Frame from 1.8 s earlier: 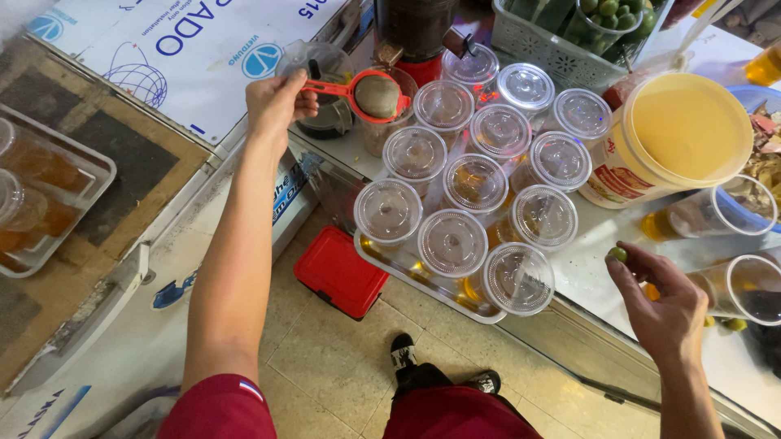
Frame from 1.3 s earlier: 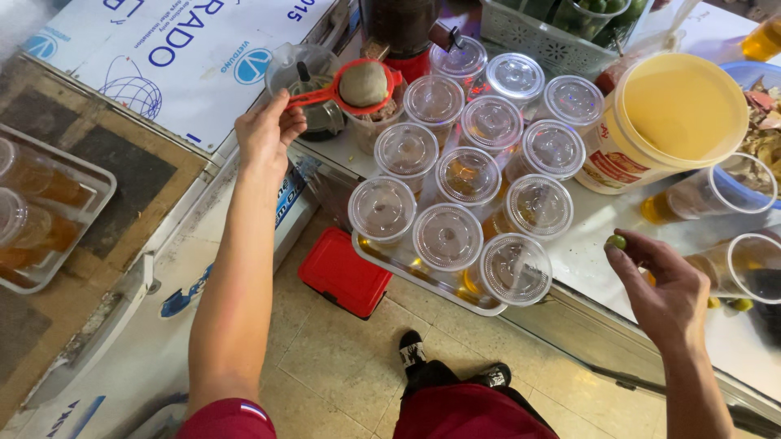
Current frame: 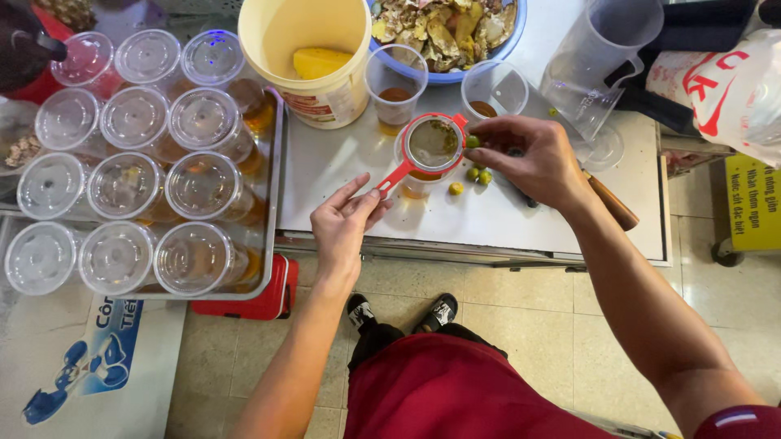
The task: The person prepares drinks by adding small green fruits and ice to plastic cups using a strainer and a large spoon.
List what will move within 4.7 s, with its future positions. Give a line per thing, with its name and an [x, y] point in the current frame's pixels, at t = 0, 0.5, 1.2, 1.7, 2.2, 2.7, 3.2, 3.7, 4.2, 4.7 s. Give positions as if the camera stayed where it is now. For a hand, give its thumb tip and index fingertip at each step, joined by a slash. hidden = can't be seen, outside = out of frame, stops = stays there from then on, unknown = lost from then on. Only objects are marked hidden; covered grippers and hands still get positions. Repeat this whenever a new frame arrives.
small green citrus fruit: [472, 143] [429, 145] [424, 143] hidden hidden hidden hidden hidden hidden hidden
small green citrus fruit: [484, 178] [484, 178] [484, 178] [484, 178] [482, 175] [487, 186] [435, 142] [434, 137] [434, 137] [440, 148]
left hand: [374, 193]/[369, 176] [404, 158]/[402, 184] [400, 157]/[400, 176] [393, 156]/[396, 183] [392, 157]/[388, 182] [393, 157]/[390, 181] [398, 158]/[395, 180] stops
right hand: [472, 155]/[471, 127] [422, 153]/[435, 146] [420, 141]/[444, 151] [457, 132]/[480, 160] [478, 182]/[488, 171] [480, 191]/[483, 175] [422, 158]/[425, 132] [417, 142]/[431, 135] [414, 141]/[438, 140] [429, 155]/[454, 167]

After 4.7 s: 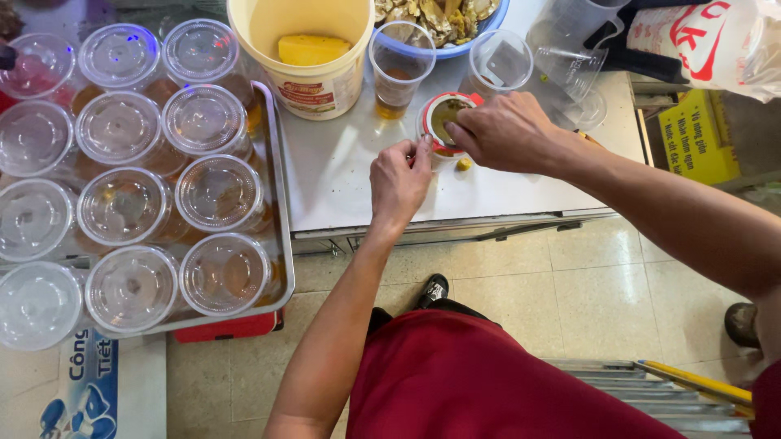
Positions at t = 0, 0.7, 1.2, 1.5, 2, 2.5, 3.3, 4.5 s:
red-handled mesh strainer: [449, 123] [451, 124] [430, 59] [407, 53] [407, 52] [406, 53] [408, 43] [410, 47]
small yellow-green citrus fruit: [464, 163] [468, 163] [519, 77] [423, 38] [410, 38] [407, 40] hidden hidden
small green citrus fruit: hidden [481, 154] hidden hidden hidden hidden [450, 49] [459, 30]
left hand: [428, 137]/[423, 160] [424, 141]/[418, 165] [403, 87]/[405, 119] [392, 70]/[393, 94] [392, 71]/[393, 93] [393, 70]/[395, 96] [390, 70]/[393, 96] [392, 63]/[391, 86]
right hand: [457, 130]/[481, 140] [465, 172]/[469, 153] [511, 92]/[509, 63] [419, 50]/[422, 30] [405, 48]/[422, 36] [405, 46]/[430, 43] [441, 43]/[464, 58] [455, 56]/[448, 26]

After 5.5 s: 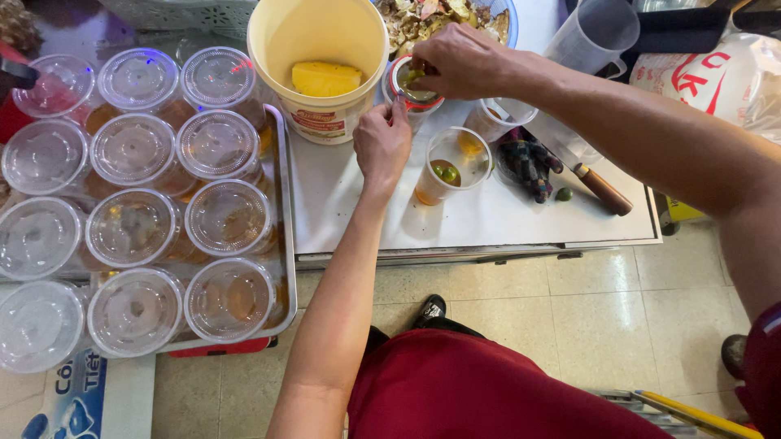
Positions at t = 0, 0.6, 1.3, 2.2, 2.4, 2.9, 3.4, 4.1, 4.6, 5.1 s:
red-handled mesh strainer: [415, 83] [414, 85] [413, 69] [416, 75] [414, 74] [512, 46] [531, 86] [521, 90] [539, 85] [533, 93]
small green citrus fruit: [417, 68] [413, 78] hidden hidden hidden [431, 104] [431, 104] [431, 104] hidden hidden
small green citrus fruit: [493, 165] [493, 165] [493, 165] [485, 173] [507, 165] [584, 105] [544, 79] [538, 81] [517, 113] hidden
left hand: [402, 99]/[401, 121] [400, 101]/[399, 123] [394, 94]/[398, 122] [395, 97]/[400, 129] [390, 96]/[399, 130] [489, 80]/[491, 107] [534, 112]/[529, 132] [524, 118]/[523, 131] [539, 118]/[540, 139] [533, 121]/[531, 139]
right hand: [415, 87]/[426, 71] [412, 75]/[437, 84] [475, 46]/[456, 81] [485, 182]/[486, 171] [506, 171]/[505, 158] [598, 106]/[578, 100] [541, 92]/[538, 77] [540, 91]/[539, 83] [579, 87]/[574, 79] [580, 205]/[579, 193]

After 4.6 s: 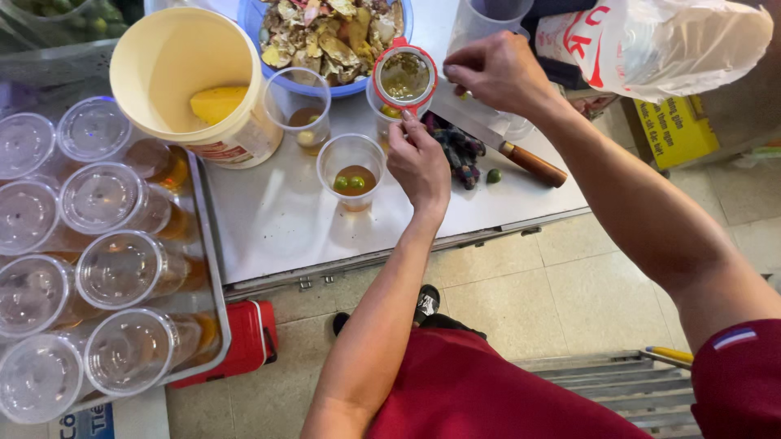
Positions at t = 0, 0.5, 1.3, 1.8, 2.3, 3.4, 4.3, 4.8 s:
small dark green citrus fruit: [493, 176] [497, 179] [408, 73] [400, 75] [400, 77] [403, 79] [413, 77] [410, 75]
right hand: [452, 71]/[449, 63] [499, 187]/[499, 174] [408, 82]/[410, 74] [399, 90]/[409, 74] [396, 70]/[414, 79] [406, 88]/[404, 84] [422, 83]/[427, 81] [414, 86]/[420, 82]

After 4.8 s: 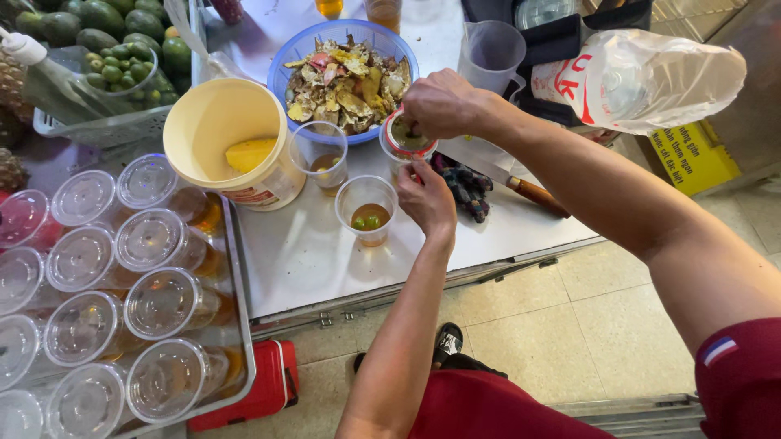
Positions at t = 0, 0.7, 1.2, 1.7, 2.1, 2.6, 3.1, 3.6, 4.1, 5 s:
red-handled mesh strainer: [411, 134] [409, 133] [404, 130] [404, 130] [405, 130] [405, 130] [265, 163] outside outside [12, 331]
small dark green citrus fruit: [412, 126] [412, 119] [439, 101] hidden hidden hidden hidden hidden hidden hidden
left hand: [416, 155]/[425, 170] [415, 154]/[427, 169] [408, 156]/[425, 169] [408, 161]/[424, 165] [431, 199]/[435, 195] [397, 277]/[419, 277] outside [32, 309]/[20, 287] [54, 287]/[32, 257] outside
right hand: [416, 134]/[422, 130] [415, 120]/[412, 114] [443, 103]/[447, 98] [434, 161]/[439, 178] [444, 158]/[433, 166] [448, 151]/[441, 156] [333, 185]/[324, 193] outside [1, 333]/[15, 318] outside

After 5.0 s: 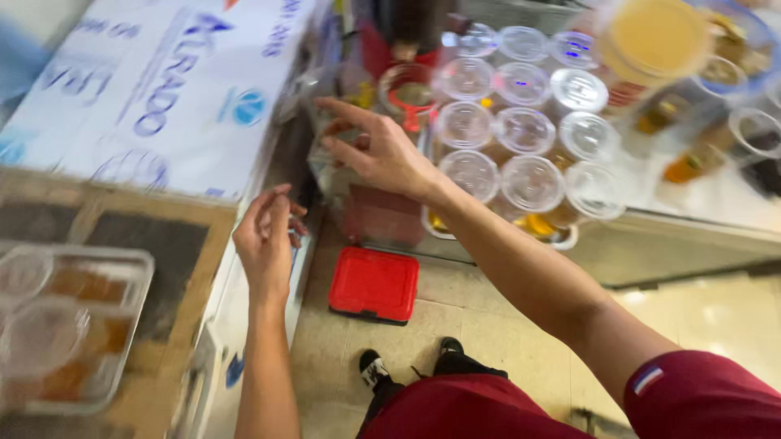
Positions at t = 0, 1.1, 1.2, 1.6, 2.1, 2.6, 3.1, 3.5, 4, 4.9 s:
open clear plastic cup with amber liquid: [722, 146] [719, 135] [703, 143] [661, 227] [387, 298] [335, 319] [365, 283] [536, 264] [739, 159] [712, 123]
metal tray of lidded cups: [519, 137] [519, 137] [519, 137] [519, 137] [519, 137] [519, 137] [519, 137] [519, 137] [519, 137] [528, 123]
left hand: [284, 200]/[290, 191] [697, 184]/[663, 144] [705, 183]/[662, 136] [677, 260]/[638, 199] [417, 310]/[373, 283] [358, 319]/[320, 315] [387, 295]/[348, 263] [558, 304]/[528, 220] [434, 164]/[428, 164] [451, 161]/[449, 164]
right hand: [331, 146]/[321, 102] [666, 162]/[740, 131] [664, 163]/[708, 132] [620, 253]/[654, 211] [421, 322]/[420, 292] [374, 291]/[378, 295] [379, 312]/[369, 262] [510, 299]/[534, 242] [705, 171]/[758, 147] [584, 158]/[583, 165]

